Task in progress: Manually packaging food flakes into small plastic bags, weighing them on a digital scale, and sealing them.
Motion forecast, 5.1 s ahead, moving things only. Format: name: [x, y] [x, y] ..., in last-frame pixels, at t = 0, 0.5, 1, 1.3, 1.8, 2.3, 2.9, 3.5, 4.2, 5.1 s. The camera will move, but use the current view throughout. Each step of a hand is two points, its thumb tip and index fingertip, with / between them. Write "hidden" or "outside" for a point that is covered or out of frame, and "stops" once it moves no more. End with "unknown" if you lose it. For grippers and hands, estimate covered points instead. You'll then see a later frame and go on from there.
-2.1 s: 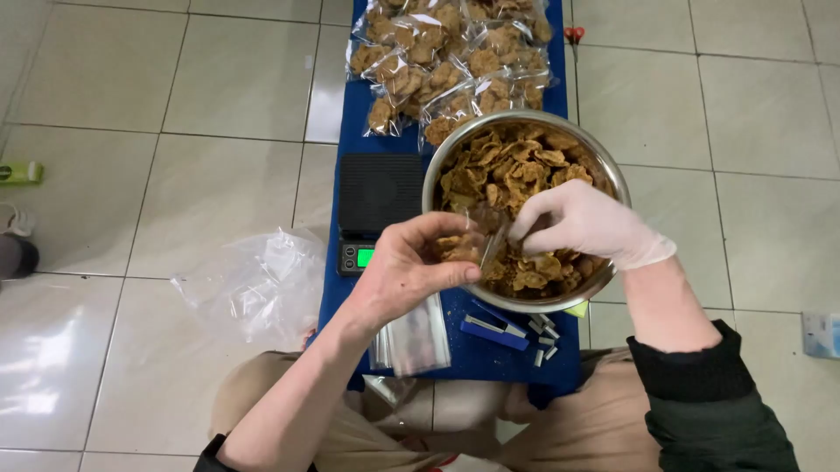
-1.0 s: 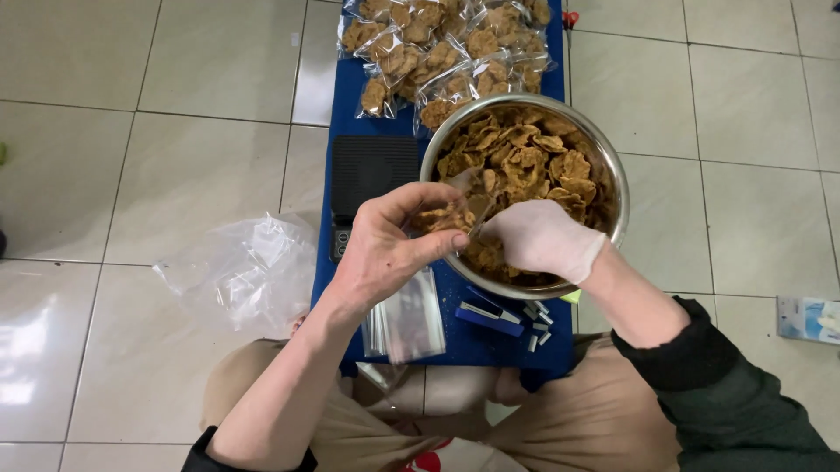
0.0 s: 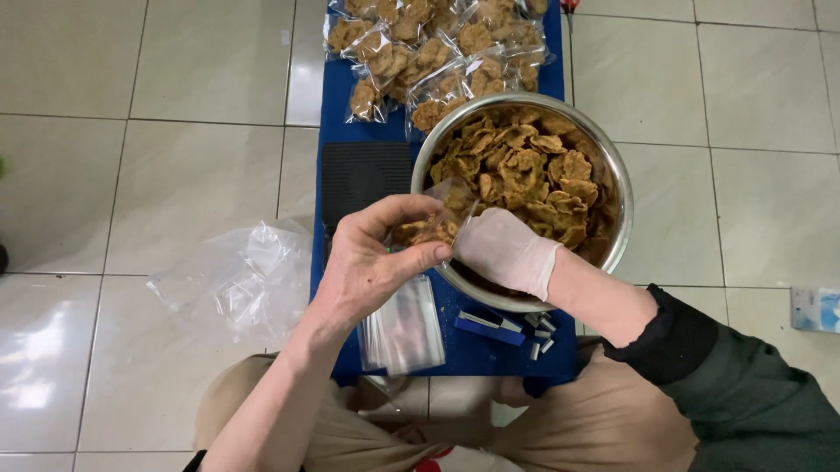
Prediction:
small clear bag of flakes: [434, 226] [434, 256] [453, 265] [460, 266] [448, 264] [325, 192] [365, 180] [358, 188] stops
left hand: [453, 251]/[441, 204] [468, 279]/[464, 232] [482, 300]/[479, 245] [468, 263]/[470, 249] [443, 241]/[435, 236] [296, 168]/[289, 184] [341, 158]/[337, 170] [317, 172]/[318, 189] [277, 169]/[265, 165] [322, 192]/[323, 190]
right hand: [470, 249]/[473, 254] [522, 212]/[537, 203] [489, 259]/[484, 251] [489, 254]/[486, 258] [495, 235]/[474, 220] [511, 237]/[502, 221] [511, 245]/[502, 236] [512, 251]/[500, 235] [516, 245]/[506, 233] [519, 245]/[512, 231]

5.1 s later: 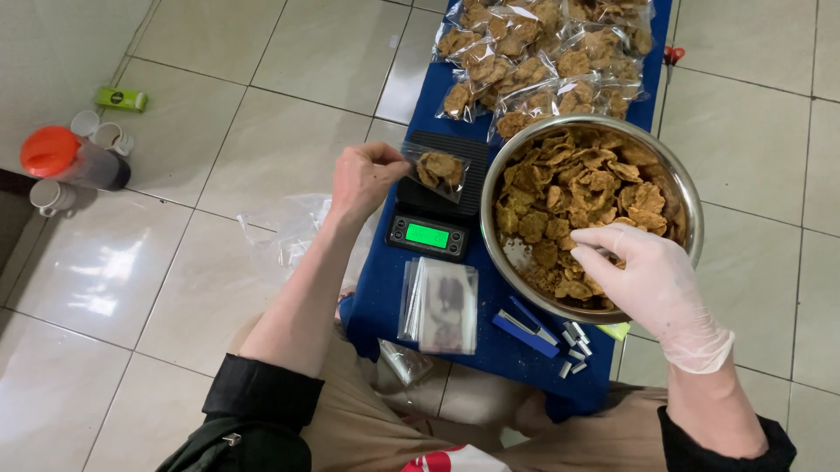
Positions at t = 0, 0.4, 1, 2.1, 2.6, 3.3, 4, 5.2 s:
small clear bag of flakes: [438, 170] [436, 157] [525, 250] [535, 259] [540, 255] [549, 263] stops
left hand: [404, 167]/[405, 167] [401, 153]/[404, 153] [513, 231]/[523, 220] [520, 249]/[538, 235] [544, 282]/[547, 239] [522, 254]/[540, 240] [525, 264]/[540, 242] [546, 244]/[551, 217]
right hand: [578, 250]/[572, 238] [576, 244]/[569, 231] [523, 265]/[528, 227] [579, 246]/[557, 246] [575, 241]/[573, 237] [572, 253]/[559, 246] [567, 261]/[568, 263] [571, 239]/[565, 238]

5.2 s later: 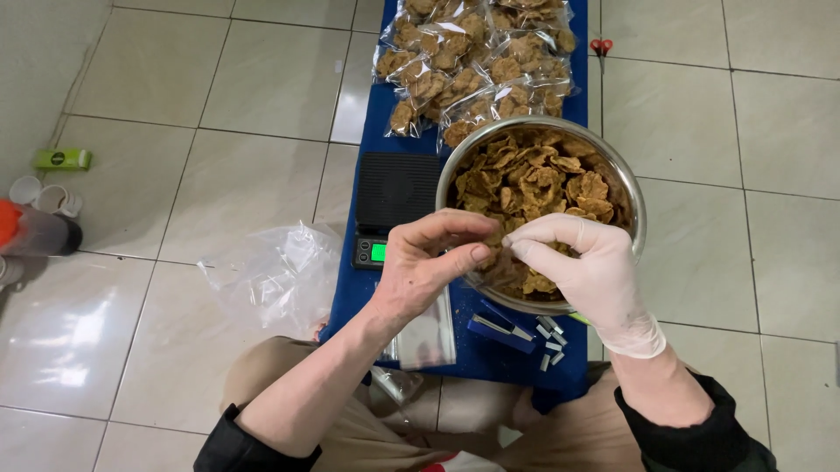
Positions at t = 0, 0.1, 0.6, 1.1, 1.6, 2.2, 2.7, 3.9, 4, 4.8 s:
left hand: [492, 251]/[493, 224] [486, 235]/[489, 223] [470, 226]/[473, 205] [486, 234]/[488, 228] [483, 238]/[489, 231] [491, 249]/[493, 240] [487, 238]/[489, 215] [476, 226]/[490, 217] [477, 226]/[491, 220] [490, 234]/[490, 226]
right hand: [517, 241]/[511, 241] [514, 239]/[510, 238] [513, 234]/[516, 220] [516, 236]/[515, 221] [516, 240]/[519, 231] [536, 243]/[529, 239] [517, 236]/[512, 227] [531, 228]/[531, 219] [530, 228]/[531, 218] [525, 235]/[512, 217]

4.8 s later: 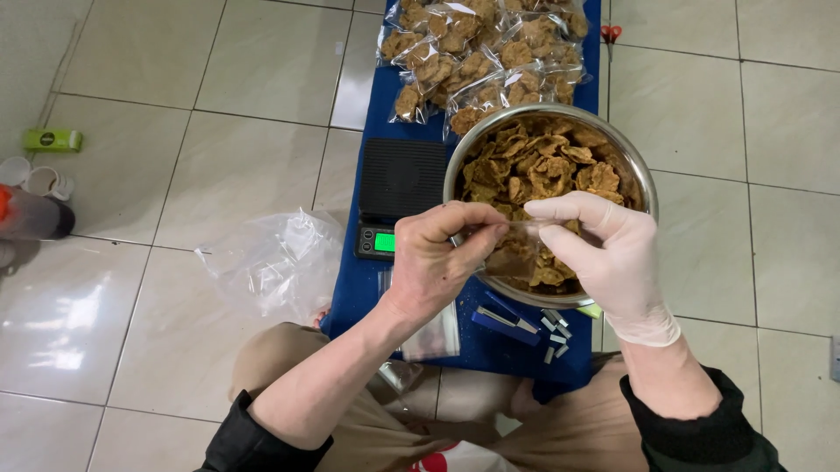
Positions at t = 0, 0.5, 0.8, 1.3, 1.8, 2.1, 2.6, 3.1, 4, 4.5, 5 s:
small clear bag of flakes: [513, 253] [512, 254] [515, 256] [516, 254] [515, 250] [518, 249] [511, 248] [505, 249] [509, 259] [457, 239] [428, 246]
blue stapler: [507, 320] [507, 320] [507, 320] [507, 320] [507, 320] [507, 320] [507, 320] [507, 320] [507, 320] [507, 320] [486, 309]
left hand: [503, 227]/[503, 218] [492, 223]/[507, 215] [494, 221]/[497, 212] [485, 218]/[499, 219] [478, 224]/[503, 223] [480, 224]/[502, 229] [496, 224]/[493, 220] [488, 220]/[501, 223] [506, 231]/[514, 232] [451, 210]/[457, 211] [423, 214]/[430, 215]
right hand: [539, 228]/[526, 209] [535, 222]/[527, 212] [546, 227]/[543, 212] [543, 230]/[547, 224] [546, 230]/[550, 226] [544, 230]/[552, 230] [536, 225]/[541, 229] [525, 232]/[517, 225] [525, 217]/[539, 245] [540, 271]/[534, 265] [492, 345]/[510, 295]

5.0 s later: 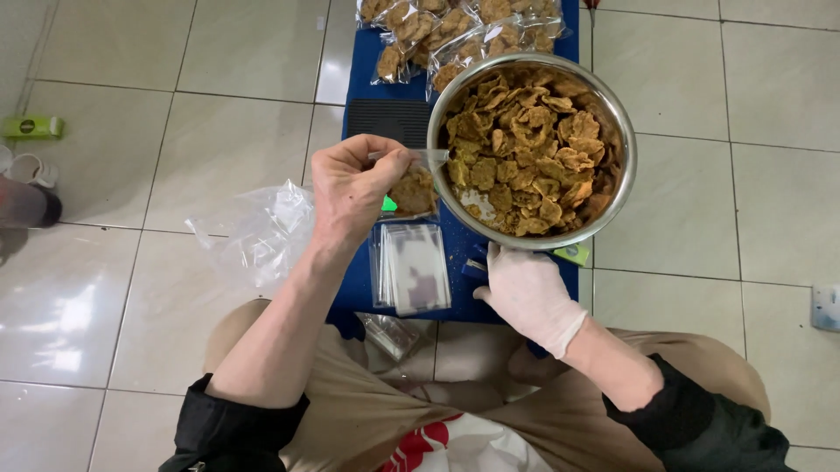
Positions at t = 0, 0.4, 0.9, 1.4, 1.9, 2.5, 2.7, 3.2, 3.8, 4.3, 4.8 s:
small clear bag of flakes: [413, 185] [421, 191] [466, 182] [477, 193] [477, 198] [477, 202] [478, 199] [467, 192] [480, 199] stops
blue stapler: [476, 265] [474, 292] [552, 176] [521, 188] [517, 191] [515, 194] [516, 191] [520, 186] [517, 188] stops
left hand: [407, 152]/[413, 154] [419, 161]/[425, 160] [472, 167]/[482, 165] [469, 178]/[473, 182] [470, 179]/[471, 186] [472, 183]/[473, 190] [475, 182]/[482, 187] [464, 173]/[473, 169] [476, 176]/[484, 173] [480, 178]/[485, 179] [479, 180]/[484, 181]
right hand: [483, 299]/[499, 247] [474, 310]/[487, 288] [535, 211]/[529, 151] [511, 202]/[507, 170] [505, 205]/[505, 183] [506, 206]/[511, 188] [506, 204]/[508, 185] [511, 196]/[511, 177] [504, 197]/[506, 177] [509, 201]/[510, 183] [508, 205]/[508, 185]

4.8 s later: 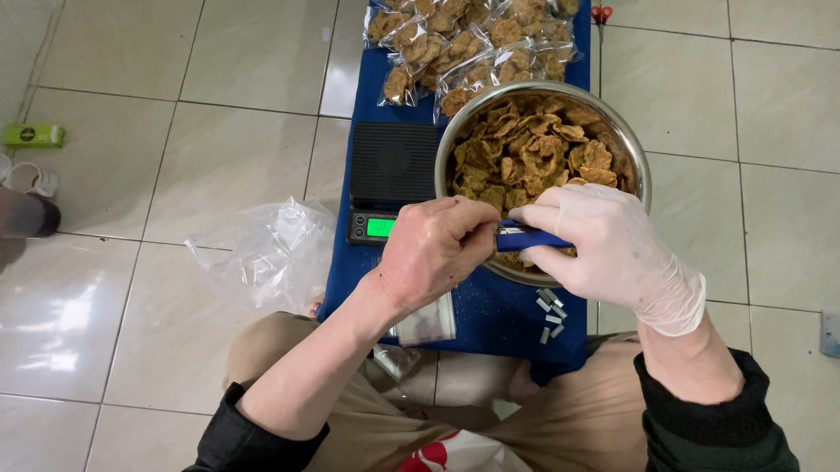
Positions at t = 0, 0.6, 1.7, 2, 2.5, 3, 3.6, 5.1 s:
small clear bag of flakes: [496, 246] [498, 247] [445, 186] [459, 189] [491, 205] hidden hidden hidden
blue stapler: [530, 236] [531, 234] [476, 310] [491, 309] stops
left hand: [492, 221]/[497, 223] [486, 221]/[494, 221] [406, 153]/[422, 151] [417, 156]/[430, 152] [440, 172]/[443, 150] [371, 164]/[373, 141] [400, 262]/[415, 255] [412, 302]/[415, 308]
right hand: [520, 245]/[521, 226] [515, 242]/[520, 223] [510, 302]/[488, 283] [479, 309]/[476, 297] [487, 212]/[491, 174] outside [505, 242]/[484, 210] [516, 268]/[497, 250]

